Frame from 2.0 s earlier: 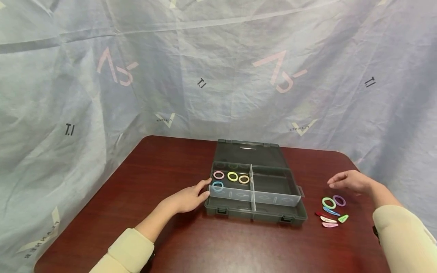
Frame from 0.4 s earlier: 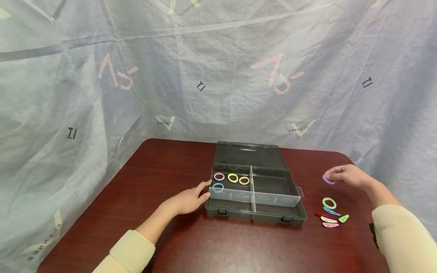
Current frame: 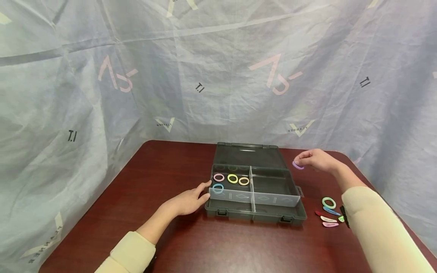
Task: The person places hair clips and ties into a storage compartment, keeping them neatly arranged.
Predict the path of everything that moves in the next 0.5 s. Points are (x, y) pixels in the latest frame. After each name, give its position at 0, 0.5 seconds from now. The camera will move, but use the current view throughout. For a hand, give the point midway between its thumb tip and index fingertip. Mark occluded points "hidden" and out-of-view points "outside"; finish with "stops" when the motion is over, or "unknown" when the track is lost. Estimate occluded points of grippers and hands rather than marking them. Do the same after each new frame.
purple hair tie: (298, 165) (275, 162)
right hand: (298, 164) (274, 161)

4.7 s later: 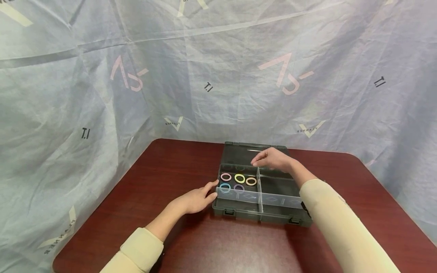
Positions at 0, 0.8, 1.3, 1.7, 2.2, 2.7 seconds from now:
mint green hair tie: (339, 206) (339, 206) (339, 206) (339, 205) (335, 197) (317, 182)
right hand: (255, 164) (321, 181) (339, 200) (338, 203) (334, 195) (318, 179)

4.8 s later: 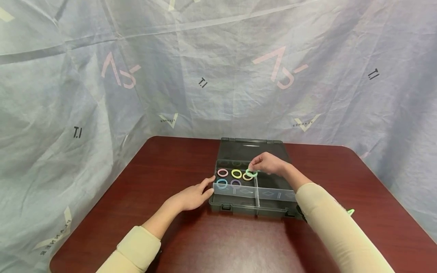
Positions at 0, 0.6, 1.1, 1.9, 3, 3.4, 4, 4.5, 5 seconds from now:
mint green hair tie: (251, 173) (248, 178) (248, 181) (248, 185) stops
blue hair clip: hidden (337, 207) (337, 207) (337, 207) (337, 207) (337, 207) (335, 204) (331, 195) (309, 173)
right hand: (252, 170) (251, 174) (249, 177) (249, 179) (317, 179) (336, 201) (336, 205) (334, 195) (312, 173)

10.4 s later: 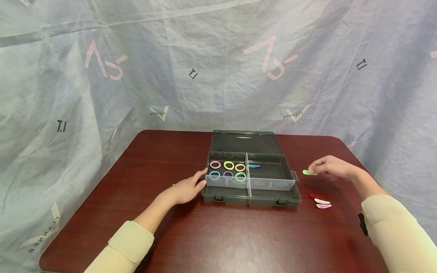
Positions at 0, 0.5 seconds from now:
green hair clip: (309, 173) (282, 161)
right hand: (312, 173) (285, 162)

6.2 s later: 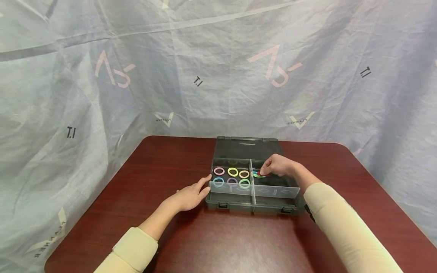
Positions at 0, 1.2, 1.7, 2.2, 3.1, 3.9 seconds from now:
cream white hair clip: (327, 209) (327, 209) (327, 209) (327, 209) (327, 210) (322, 195)
right hand: (264, 174) (260, 177) (279, 165) (325, 190) (329, 209) (325, 195)

